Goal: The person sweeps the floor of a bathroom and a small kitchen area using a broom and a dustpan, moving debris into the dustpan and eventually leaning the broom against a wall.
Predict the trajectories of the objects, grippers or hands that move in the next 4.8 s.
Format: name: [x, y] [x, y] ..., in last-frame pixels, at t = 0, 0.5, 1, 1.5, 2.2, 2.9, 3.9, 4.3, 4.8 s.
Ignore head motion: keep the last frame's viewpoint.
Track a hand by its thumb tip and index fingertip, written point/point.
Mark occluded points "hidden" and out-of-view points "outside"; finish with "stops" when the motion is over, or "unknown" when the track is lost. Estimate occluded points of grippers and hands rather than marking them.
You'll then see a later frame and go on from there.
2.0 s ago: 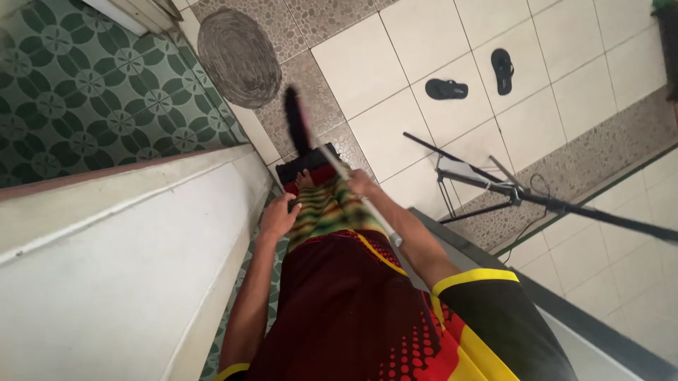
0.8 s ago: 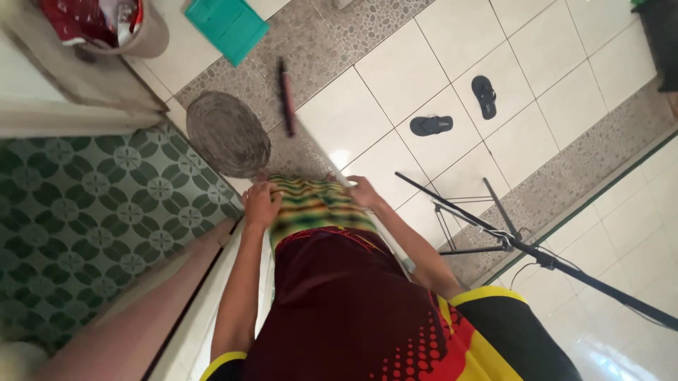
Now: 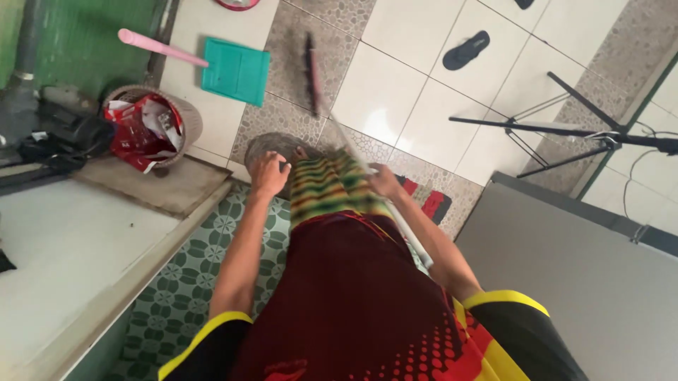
broom with white handle and black bristles: [345, 140] [353, 131] [311, 106] [285, 96] [321, 129] [349, 117] [417, 173] [452, 203] [417, 152]
teal dustpan with pink handle: [228, 70] [228, 70] [228, 70] [236, 78] [240, 82] [252, 82] [316, 55] [360, 59] [380, 78]
left hand: [289, 164]/[283, 161] [241, 137]/[234, 138] [157, 55]/[155, 37] [152, 51]/[152, 53] [177, 78]/[177, 75] [202, 83]/[200, 76] [290, 56]/[289, 45] [353, 42]/[353, 32] [413, 45]/[424, 44]
right hand: [366, 177]/[366, 166] [362, 164]/[361, 160] [317, 155]/[325, 148] [291, 151]/[298, 144] [313, 157]/[322, 154] [343, 145]/[341, 144] [402, 194]/[399, 190] [424, 219]/[430, 217] [382, 176]/[389, 179]

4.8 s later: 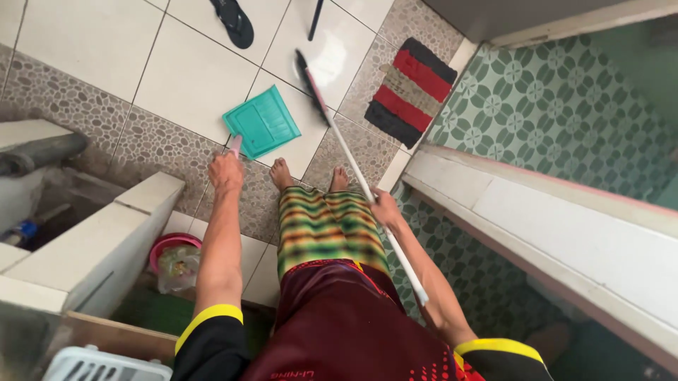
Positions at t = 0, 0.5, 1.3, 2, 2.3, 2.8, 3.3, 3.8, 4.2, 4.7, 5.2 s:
broom with white handle and black bristles: [347, 153] [312, 178] [310, 177] [305, 169] [347, 169] [450, 160] [516, 146] [560, 125] [596, 116] [627, 136] outside
teal dustpan with pink handle: [260, 124] [254, 114] [263, 122] [254, 105] [270, 114] [355, 121] [461, 94] [537, 74] [597, 70] [644, 83] outside
left hand: [234, 159]/[233, 142] [236, 140]/[232, 136] [233, 156]/[228, 152] [231, 149]/[229, 129] [244, 139]/[242, 130] [323, 122]/[319, 115] [431, 83]/[429, 77] [523, 51]/[519, 44] [603, 38]/[593, 37] [648, 51]/[639, 47] outside
right hand: [368, 204]/[372, 189] [333, 225]/[332, 207] [332, 233]/[331, 215] [324, 223]/[323, 206] [353, 228]/[357, 211] [430, 193]/[432, 185] [492, 167]/[491, 162] [537, 137]/[535, 136] [574, 118]/[570, 122] [615, 135]/[608, 137] [672, 147]/[662, 146]

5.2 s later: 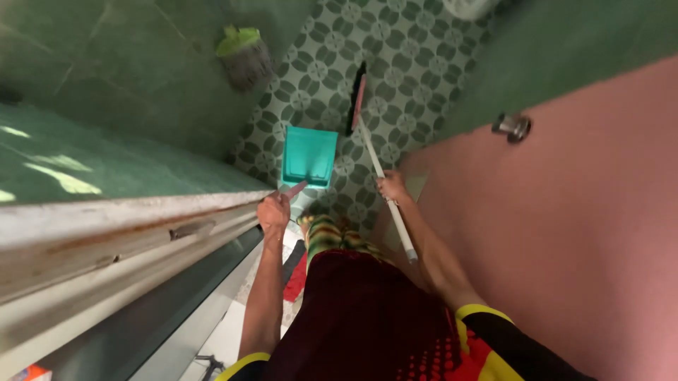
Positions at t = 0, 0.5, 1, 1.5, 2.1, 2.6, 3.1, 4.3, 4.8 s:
broom with white handle and black bristles: [372, 150] [380, 85] [424, 16] outside [355, 25] [351, 35] [335, 40] [337, 88] [370, 87]
teal dustpan with pink handle: [309, 160] [301, 114] [317, 64] [325, 35] [337, 82] [336, 115] [326, 128] [316, 145] [332, 126]
left hand: [284, 191]/[281, 195] [287, 147]/[284, 157] [297, 97]/[294, 99] [330, 83]/[327, 88] [377, 122]/[371, 129] [379, 148]/[375, 155] [370, 162]/[367, 168] [395, 159]/[390, 171] [420, 123]/[416, 138]
right hand: [377, 174]/[375, 170] [394, 111]/[394, 105] [433, 40]/[434, 37] outside [381, 25]/[376, 28] [374, 36]/[371, 38] [365, 38]/[355, 41] [362, 58]/[355, 66] [382, 68]/[378, 73]

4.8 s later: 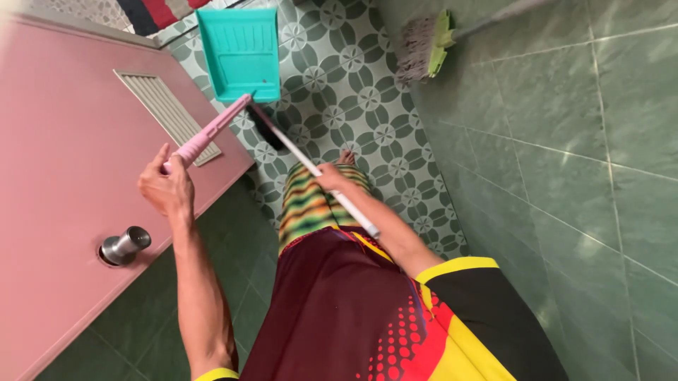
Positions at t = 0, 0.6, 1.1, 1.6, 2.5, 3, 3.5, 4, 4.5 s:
broom with white handle and black bristles: [299, 155] [336, 135] [330, 151] [302, 137] [278, 106] [290, 101] [282, 117] [330, 122] [318, 160]
teal dustpan with pink handle: [242, 60] [236, 125] [227, 96] [171, 64] [99, 32] [89, 23] [145, 40] [171, 58] [214, 119]
pink door with vent and metal knob: [85, 169] [85, 169] [85, 169] [85, 169] [85, 169] [85, 169] [85, 169] [85, 169] [81, 185]
left hand: [175, 158]/[163, 145] [170, 198]/[165, 187] [151, 190]/[143, 178] [83, 165]/[79, 156] [50, 78]/[52, 77] [38, 79]/[37, 76] [48, 91]/[50, 90] [95, 142]/[94, 139] [130, 181]/[121, 192]
right hand: [308, 177]/[308, 171] [346, 169]/[346, 157] [343, 175]/[340, 171] [318, 173]/[316, 165] [293, 136]/[292, 126] [305, 124]/[300, 121] [305, 151]/[304, 144] [342, 144]/[340, 140] [333, 179]/[330, 170]

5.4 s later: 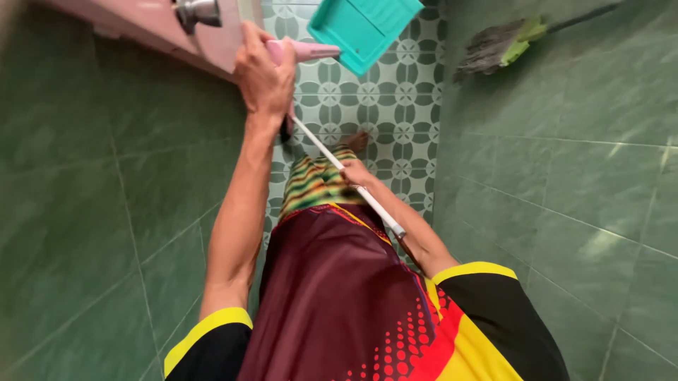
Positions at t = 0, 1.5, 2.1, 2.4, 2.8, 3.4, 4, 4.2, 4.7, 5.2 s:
broom with white handle and black bristles: [322, 148] [324, 185] [403, 117] [423, 108] [454, 75] [420, 41] [405, 44] [421, 52] [400, 38] [440, 68]
teal dustpan with pink handle: [360, 28] [363, 57] [357, 13] [359, 11] outside outside outside outside outside outside
pink door with vent and metal knob: [169, 30] [194, 46] outside outside outside outside stops
left hand: [289, 40]/[268, 41] [286, 58]/[266, 62] [291, 41]/[276, 42] [305, 30]/[293, 25] [322, 3]/outside outside outside outside outside outside
right hand: [338, 170]/[333, 167] [341, 207]/[337, 202] [409, 154]/[409, 144] [426, 137]/[427, 127] [447, 115]/[452, 104] [418, 83]/[423, 71] [408, 92]/[414, 79] [414, 96]/[423, 81] [403, 83]/[404, 68] [425, 100]/[432, 92]

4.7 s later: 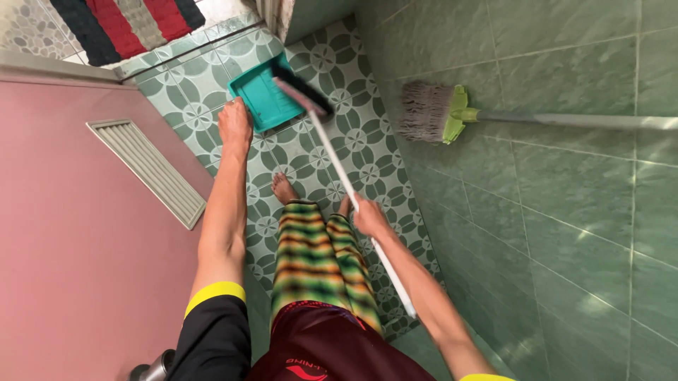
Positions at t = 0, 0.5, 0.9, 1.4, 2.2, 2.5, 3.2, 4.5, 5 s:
broom with white handle and black bristles: [337, 164] [386, 166] [337, 182] [366, 181] [359, 167] [327, 176] [331, 188] [380, 180] [333, 200]
teal dustpan with pink handle: [266, 96] [274, 106] [275, 108] [281, 119] [271, 116] [268, 119] [266, 130] [256, 124] [276, 125]
left hand: [243, 109]/[241, 107] [250, 121]/[246, 120] [256, 135]/[252, 123] [253, 150]/[248, 140] [241, 151]/[234, 142] [239, 150]/[233, 139] [234, 158]/[232, 153] [219, 149]/[215, 141] [238, 154]/[233, 145]
right hand: [360, 211]/[354, 190] [386, 207]/[388, 193] [356, 240]/[356, 219] [369, 222]/[367, 205] [362, 200]/[359, 189] [347, 229]/[345, 211] [352, 241]/[348, 222] [380, 221]/[382, 203] [349, 258]/[349, 236]

